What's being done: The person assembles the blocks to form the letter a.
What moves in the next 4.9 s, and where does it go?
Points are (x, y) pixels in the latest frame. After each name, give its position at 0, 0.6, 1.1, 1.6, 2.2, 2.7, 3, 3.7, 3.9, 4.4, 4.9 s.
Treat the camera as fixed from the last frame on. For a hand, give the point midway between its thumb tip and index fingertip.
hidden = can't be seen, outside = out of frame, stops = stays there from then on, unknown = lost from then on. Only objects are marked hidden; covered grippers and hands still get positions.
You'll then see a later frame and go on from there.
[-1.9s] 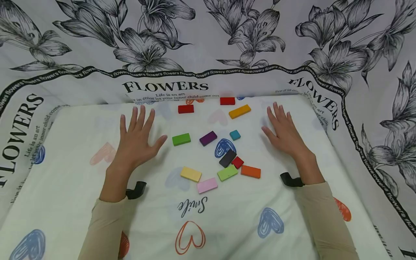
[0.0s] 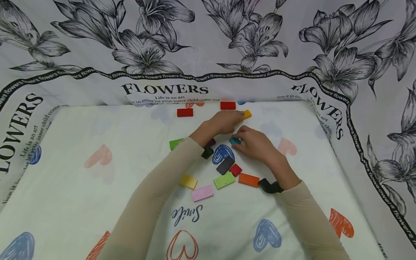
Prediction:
small teal block: (235, 141) (238, 143) (243, 137) (248, 133) (247, 133) (247, 132) (247, 131) (246, 135) stops
left hand: (236, 122) (235, 125) (241, 123) (244, 120) (243, 120) (244, 120) (240, 118) (223, 115) (224, 113) stops
right hand: (228, 144) (233, 144) (239, 139) (244, 133) (243, 133) (243, 133) (243, 130) (237, 128) (240, 128) (240, 131) (241, 131)

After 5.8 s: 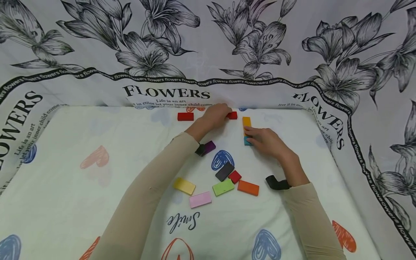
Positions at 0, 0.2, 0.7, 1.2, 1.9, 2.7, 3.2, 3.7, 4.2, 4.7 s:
left hand: (225, 117) (226, 117) (230, 118) (230, 120) (232, 118) (189, 116) (181, 115) (182, 117) (183, 117) (180, 119)

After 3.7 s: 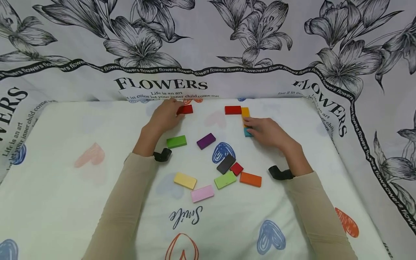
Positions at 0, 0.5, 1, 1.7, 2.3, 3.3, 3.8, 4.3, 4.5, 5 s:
red rectangular block: (185, 110) (186, 111) (186, 111) (184, 112) (201, 115) (217, 112) stops
left hand: (179, 111) (180, 110) (177, 113) (174, 114) (192, 116) (209, 115) (209, 115) (207, 114) (204, 121) (202, 135)

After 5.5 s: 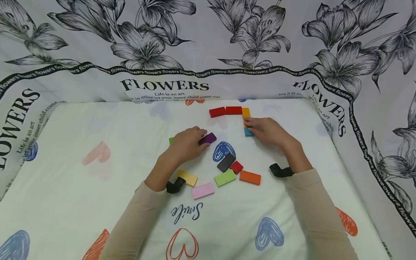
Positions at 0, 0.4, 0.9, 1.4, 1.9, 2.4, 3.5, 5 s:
purple block: (207, 139) (208, 140) (208, 141) (209, 141) (208, 141) (210, 144) (237, 144) (251, 144)
left hand: (204, 141) (206, 141) (207, 143) (207, 144) (205, 145) (207, 146) (234, 146) (247, 149)

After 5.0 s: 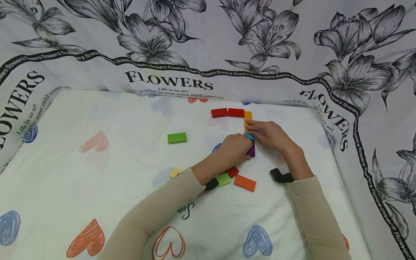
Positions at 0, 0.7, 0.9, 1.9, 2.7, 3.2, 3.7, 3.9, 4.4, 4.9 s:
green block: (177, 138) (177, 138) (177, 138) (178, 138) (178, 138) (182, 135) (199, 134) (206, 135) (224, 135) (234, 135)
left hand: (247, 153) (247, 153) (247, 149) (173, 140) (168, 139) (170, 137) (190, 135) (196, 135) (215, 137) (227, 137)

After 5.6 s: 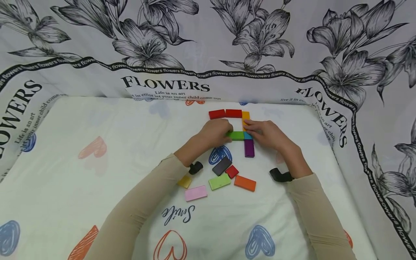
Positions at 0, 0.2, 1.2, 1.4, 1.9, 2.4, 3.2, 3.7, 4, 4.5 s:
dark gray block: (222, 166) (222, 166) (222, 166) (222, 166) (222, 166) (222, 166) (221, 162) (217, 159) (216, 156) (215, 142)
left hand: (228, 138) (228, 138) (228, 137) (223, 138) (215, 144) (215, 159) (213, 166) (207, 164) (206, 160) (206, 146)

